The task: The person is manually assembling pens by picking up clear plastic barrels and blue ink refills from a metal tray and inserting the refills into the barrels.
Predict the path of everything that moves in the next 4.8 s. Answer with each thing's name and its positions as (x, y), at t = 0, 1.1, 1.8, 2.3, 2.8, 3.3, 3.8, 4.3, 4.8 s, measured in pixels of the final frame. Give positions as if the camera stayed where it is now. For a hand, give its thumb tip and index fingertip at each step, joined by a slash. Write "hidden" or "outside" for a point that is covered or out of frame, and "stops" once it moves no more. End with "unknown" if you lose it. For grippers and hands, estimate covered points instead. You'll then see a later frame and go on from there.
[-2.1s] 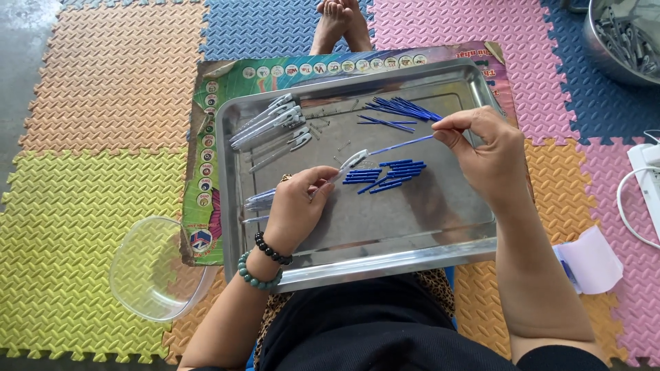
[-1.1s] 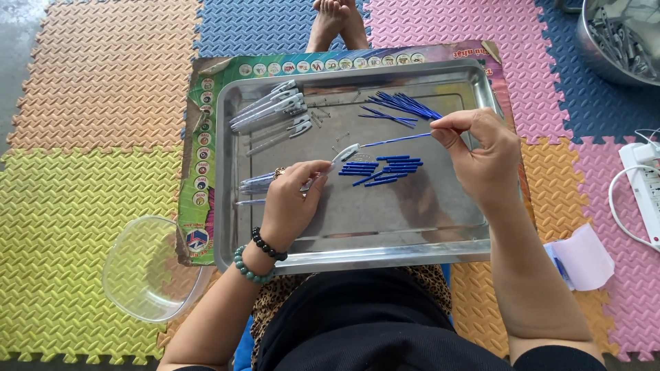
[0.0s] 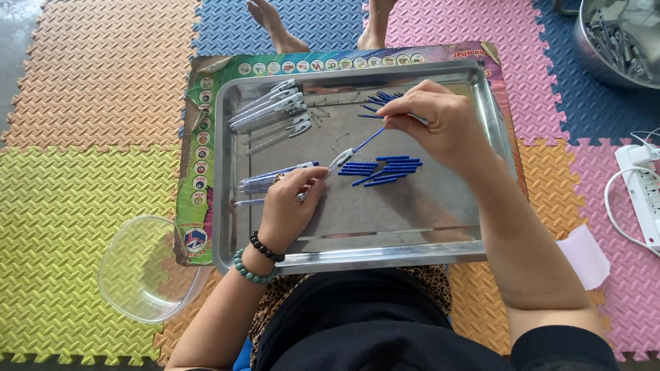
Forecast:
clear pen barrel with white clip: (335, 164) (338, 166) (339, 168) (342, 171) (342, 172) (343, 174) (277, 161) stops
clear pen barrel with white clip: (282, 137) (282, 137) (282, 137) (282, 137) (282, 137) (282, 137) (282, 137) (273, 145) (340, 158)
left hand: (323, 185)/(327, 167) (327, 186)/(330, 168) (324, 182)/(329, 168) (325, 182)/(330, 170) (326, 181)/(331, 172) (326, 184)/(335, 176) (262, 166)/(270, 160) (269, 151)/(267, 149) (327, 174)/(335, 159)
right hand: (384, 120)/(380, 115) (390, 145)/(383, 142) (385, 142)/(382, 140) (376, 155)/(370, 152) (369, 158)/(369, 164) (369, 162)/(369, 164) (350, 133)/(350, 130) (361, 150)/(360, 149) (383, 131)/(381, 123)

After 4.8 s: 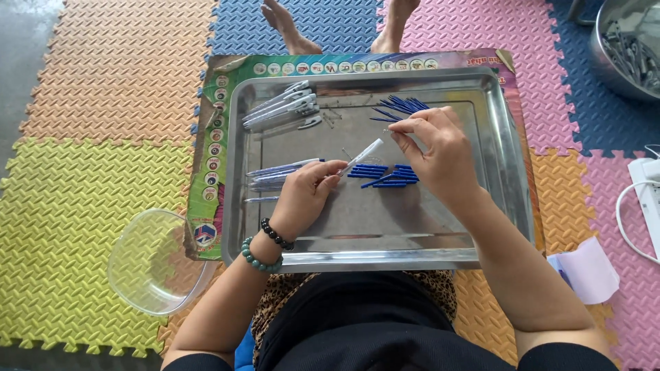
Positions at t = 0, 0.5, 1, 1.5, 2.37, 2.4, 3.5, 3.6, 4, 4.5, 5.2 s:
clear pen barrel with white clip: (356, 161) (358, 163) (365, 171) (349, 154) (338, 152) (338, 150) (357, 166) (354, 159) (354, 161) (355, 162) (361, 171)
thin blue ink refill: hidden hidden hidden hidden (394, 116) (395, 114) (382, 147) (365, 151) hidden hidden hidden
short blue pen plunger: hidden hidden hidden hidden (384, 187) (384, 187) (384, 187) (384, 187) (392, 151) (399, 134) (393, 156)
small metal spring: (387, 130) (384, 144) hidden hidden hidden hidden hidden hidden hidden hidden hidden
left hand: (337, 176)/(346, 161) (338, 178)/(347, 163) (341, 187)/(352, 171) (333, 180)/(343, 161) (324, 175)/(332, 157) (323, 175)/(331, 156) (334, 184)/(349, 168) (332, 182)/(346, 165) (332, 183)/(345, 165) (335, 184)/(347, 165) (338, 187)/(352, 170)
right hand: (395, 135)/(393, 127) (389, 144)/(387, 142) (391, 155)/(388, 149) (366, 184)/(370, 182) (425, 118)/(423, 117) (427, 115)/(425, 114) (396, 142)/(389, 132) (392, 151)/(392, 146) (402, 158)/(402, 154) (408, 140)/(407, 136) (397, 150)/(397, 148)

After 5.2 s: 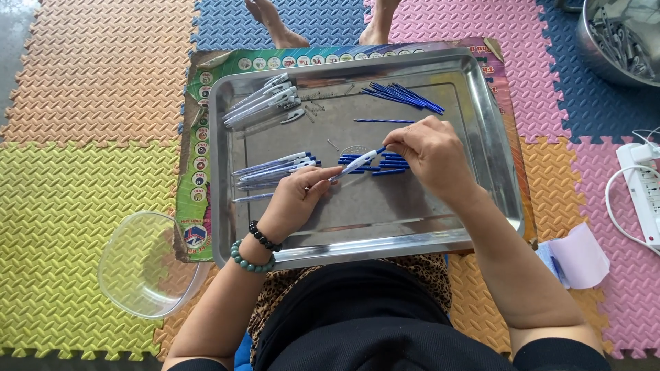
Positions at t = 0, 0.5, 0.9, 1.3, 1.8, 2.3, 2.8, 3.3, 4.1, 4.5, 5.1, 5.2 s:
clear pen barrel with white clip: (351, 167) (351, 171) (352, 172) (353, 174) (301, 154) (285, 155) hidden hidden hidden hidden hidden hidden
clear pen barrel with white clip: (277, 123) (277, 123) (277, 123) (277, 123) (277, 123) (280, 123) (329, 150) (342, 156) (329, 152) (338, 165) (327, 150) (325, 150)
thin blue ink refill: (384, 121) (384, 121) (384, 121) (384, 121) (384, 121) (384, 121) hidden hidden (376, 130) (380, 137) hidden hidden
left hand: (328, 184)/(341, 166) (325, 183)/(338, 169) (326, 183)/(339, 171) (326, 185)/(340, 175) (272, 164)/(290, 152) (264, 128)/(272, 122) (313, 157)/(321, 149) (323, 169)/(330, 160) (315, 173)/(324, 159) (318, 179)/(329, 168) (315, 170)/(324, 157) (314, 171)/(323, 157)
right hand: (385, 144)/(386, 142) (385, 159)/(383, 157) (379, 160)/(383, 172) (380, 166)/(383, 166) (378, 146)/(377, 143) (337, 147)/(340, 146) (365, 125)/(362, 123) (364, 140)/(361, 134) (401, 126)/(398, 125) (409, 115)/(401, 112) (352, 182)/(354, 177) (354, 181)/(357, 175)

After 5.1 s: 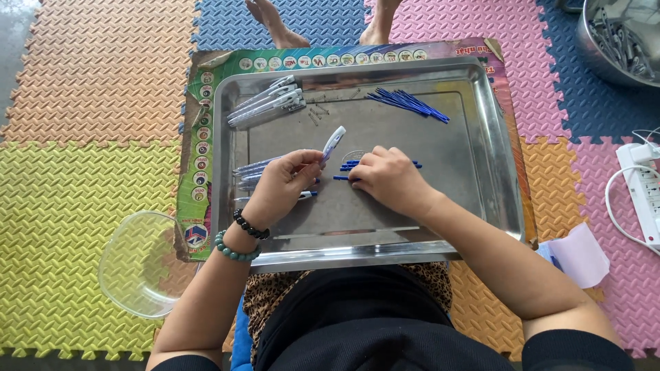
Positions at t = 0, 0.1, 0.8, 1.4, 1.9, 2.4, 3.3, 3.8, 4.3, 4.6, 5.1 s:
clear pen barrel with white clip: (328, 149) (326, 149) (336, 158) (343, 167) (342, 166) (345, 172) (347, 173) (287, 154) (278, 150) stops
short blue pen plunger: (345, 178) (347, 177) (367, 142) (373, 149) (372, 150) (371, 162) hidden hidden hidden hidden hidden
bunch of clear pen barrels: (267, 103) (267, 103) (267, 103) (267, 103) (267, 103) (267, 103) (267, 103) (267, 103) (273, 99) (287, 112) (293, 115)
left hand: (316, 169)/(325, 156) (315, 171)/(324, 157) (318, 174)/(329, 162) (322, 182)/(334, 169) (320, 180)/(332, 169) (323, 183)/(337, 174) (325, 185)/(338, 176) (268, 156)/(281, 153) (262, 120)/(264, 96) (270, 122)/(278, 100) (281, 127)/(280, 122)
right hand: (353, 182)/(355, 176) (355, 181)/(358, 175) (379, 137)/(377, 135) (384, 149)/(383, 138) (381, 144)/(378, 141) (371, 163)/(373, 161) (369, 146)/(379, 170) (366, 136)/(370, 143) (304, 111)/(306, 96) (342, 113)/(344, 107) (351, 108)/(351, 94)

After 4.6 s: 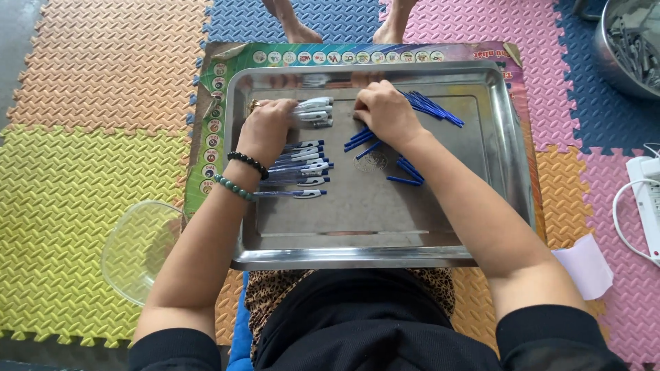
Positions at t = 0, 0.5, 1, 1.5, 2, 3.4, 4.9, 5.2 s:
clear pen barrel with white clip: hidden hidden (344, 141) (364, 165) (351, 156) (361, 168) (356, 166) (358, 163)
thin blue ink refill: hidden hidden hidden hidden (420, 114) (404, 140) hidden hidden
short blue pen plunger: (403, 180) (403, 180) (403, 180) (403, 180) (403, 180) (403, 180) (376, 148) (385, 137)
small metal spring: hidden (373, 102) (378, 121) hidden hidden hidden hidden hidden
left hand: (285, 120)/(295, 99) (296, 126)/(296, 121) (333, 148)/(342, 138) (351, 174)/(362, 162) (344, 166)/(356, 155) (347, 180)/(358, 165) stops
right hand: (358, 115)/(360, 109) (369, 111)/(369, 97) (389, 123)/(384, 117) (393, 150)/(390, 148) (441, 119)/(442, 115) (427, 123)/(427, 121) (382, 151)/(381, 146) (401, 135)/(397, 132)

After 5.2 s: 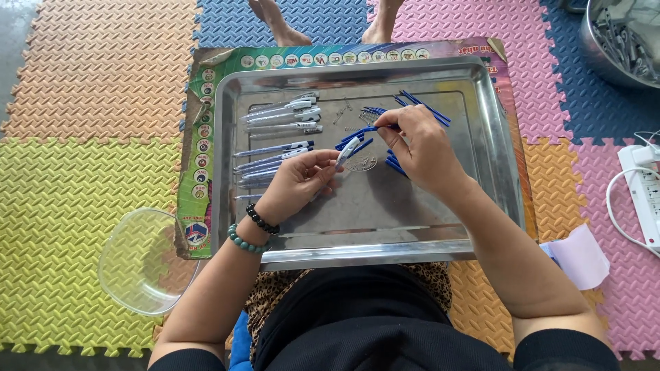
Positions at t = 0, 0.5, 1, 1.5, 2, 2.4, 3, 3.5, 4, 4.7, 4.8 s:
clear pen barrel with white clip: (342, 158) (345, 160) (347, 161) (348, 164) stops
short blue pen plunger: (367, 130) (369, 143) (376, 146) (374, 153) hidden hidden hidden hidden hidden hidden hidden
left hand: (333, 170)/(341, 155) (333, 173)/(342, 155) (332, 172)/(343, 155) (330, 173)/(343, 159) (331, 173)/(342, 163) stops
right hand: (382, 127)/(378, 124) (377, 139)/(374, 136) (379, 148)/(379, 140) (373, 157)/(373, 150) (369, 155)/(375, 160) (374, 150)/(382, 172) (376, 147)/(380, 171) (375, 148)/(390, 175) (374, 161)/(375, 162) (377, 150)/(382, 170) (378, 145)/(383, 165)

